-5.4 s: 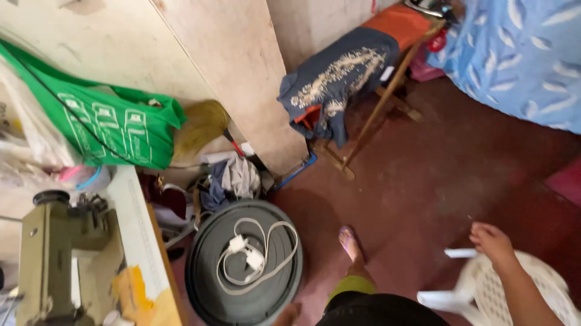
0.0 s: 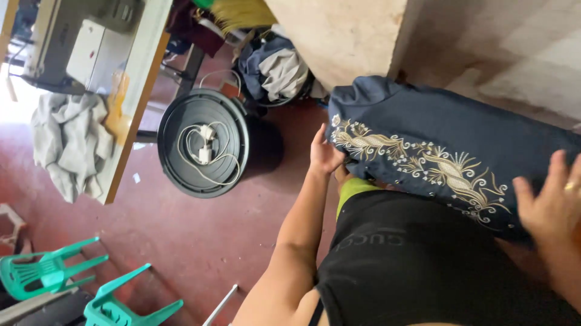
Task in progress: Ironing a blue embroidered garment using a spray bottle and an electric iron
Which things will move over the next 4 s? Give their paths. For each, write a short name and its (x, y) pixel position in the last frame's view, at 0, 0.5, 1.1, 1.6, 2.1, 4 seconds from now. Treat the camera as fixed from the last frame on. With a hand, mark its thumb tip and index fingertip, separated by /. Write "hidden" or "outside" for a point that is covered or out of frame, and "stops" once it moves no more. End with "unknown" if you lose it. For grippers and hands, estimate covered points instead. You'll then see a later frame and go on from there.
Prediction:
blue embroidered garment: (445, 152) (441, 152) (444, 154) (447, 156) (444, 156) (457, 148)
left hand: (327, 124)/(341, 124) (322, 114)/(323, 114) (328, 125)/(327, 127) (326, 95)/(335, 104) (333, 109)/(326, 102) (329, 116)/(323, 107)

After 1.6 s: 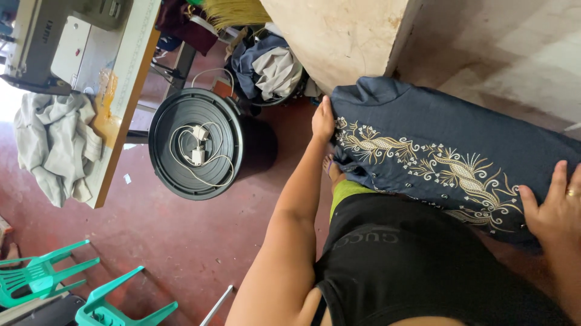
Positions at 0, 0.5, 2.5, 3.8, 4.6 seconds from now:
red spray bottle: hidden hidden outside (384, 199) (420, 235)
left hand: (325, 97)/(333, 106) (332, 112)/(324, 105) (328, 119)/(321, 110) (270, 206)/(269, 211) (276, 200)/(273, 203)
right hand: (522, 188)/(565, 162) (522, 191)/(562, 163) outside (368, 157)/(373, 163) (427, 192)/(428, 196)

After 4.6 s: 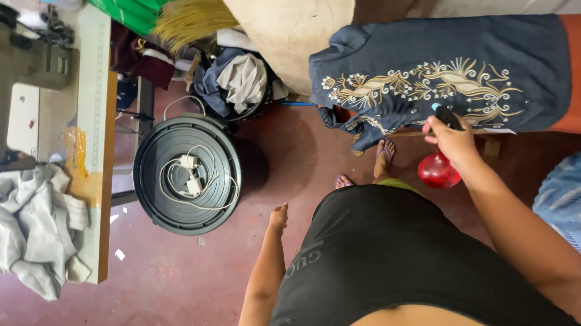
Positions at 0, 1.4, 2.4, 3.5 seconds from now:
red spray bottle: (440, 158) (484, 163) outside hidden
left hand: (288, 199)/(286, 206) (295, 204)/(294, 215) (329, 97)/(328, 103) (306, 90)/(309, 88)
right hand: (429, 118)/(431, 122) (469, 114)/(466, 117) outside outside

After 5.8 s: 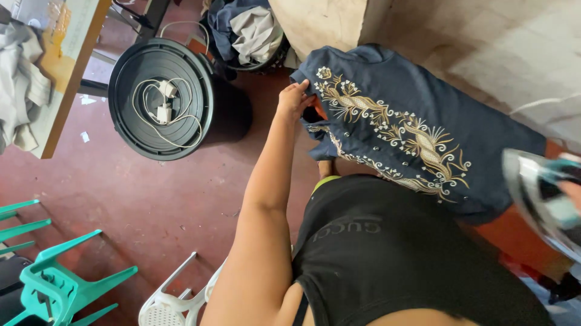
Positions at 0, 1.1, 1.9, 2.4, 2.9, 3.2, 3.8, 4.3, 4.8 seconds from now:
blue embroidered garment: (410, 131) (417, 136) (418, 134) (405, 136) (395, 131) stops
electric iron: (546, 199) (334, 97) (336, 90) (356, 105) (336, 99) (324, 87) (345, 102) (329, 85) (325, 92)
left hand: (307, 81)/(302, 88) (307, 83)/(304, 89) (310, 82)/(312, 86) (303, 87)/(301, 96) (294, 74)/(302, 82) (297, 78)/(300, 86) (316, 63)/(312, 72) (310, 64)/(313, 73) (290, 91)/(305, 108)
right hand: (525, 174)/(536, 189) (326, 84)/(347, 92) (324, 68)/(349, 80) (357, 89)/(380, 104) (334, 83)/(357, 97) (320, 66)/(344, 81) (347, 86)/(369, 101) (328, 68)/(351, 85) (326, 81)/(346, 90)

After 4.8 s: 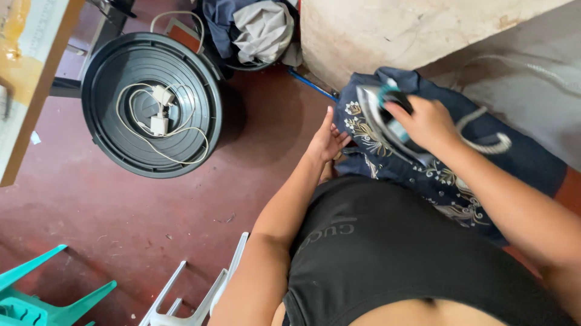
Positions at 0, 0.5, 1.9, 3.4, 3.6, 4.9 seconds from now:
blue embroidered garment: (438, 154) (440, 149) (437, 157) (436, 140) (429, 143) (443, 159)
electric iron: (392, 122) (428, 160) (381, 114) (424, 158) (494, 193) (446, 176)
left hand: (330, 108)/(340, 124) (343, 105)/(349, 114) (338, 94)/(350, 105) (354, 126)/(350, 133) (352, 124)/(350, 129) (418, 156)/(414, 139)
right hand: (389, 108)/(407, 117) (419, 154)/(443, 163) (369, 98)/(395, 115) (412, 160)/(444, 162) (487, 199)/(517, 201) (427, 171)/(434, 166)

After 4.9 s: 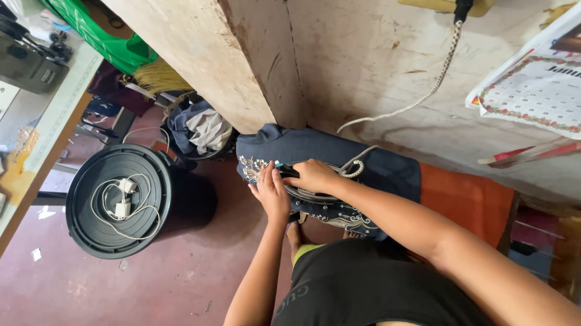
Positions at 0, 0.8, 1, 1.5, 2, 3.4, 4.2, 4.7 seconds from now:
electric iron: (304, 183) (350, 188) (316, 180) (347, 185) (300, 167) (276, 162) (295, 170) (378, 194)
left hand: (275, 171)/(273, 161) (249, 182)/(243, 175) (253, 170)/(248, 159) (273, 156)/(253, 143) (256, 154)/(249, 139) (248, 139)/(241, 132) (254, 140)/(240, 133) (253, 140)/(240, 133)
right hand: (281, 180)/(297, 179) (331, 186)/(354, 191) (296, 176)/(319, 180) (330, 173)/(351, 185) (283, 164)/(308, 170) (257, 159)/(282, 164) (280, 171)/(305, 174) (369, 187)/(390, 196)

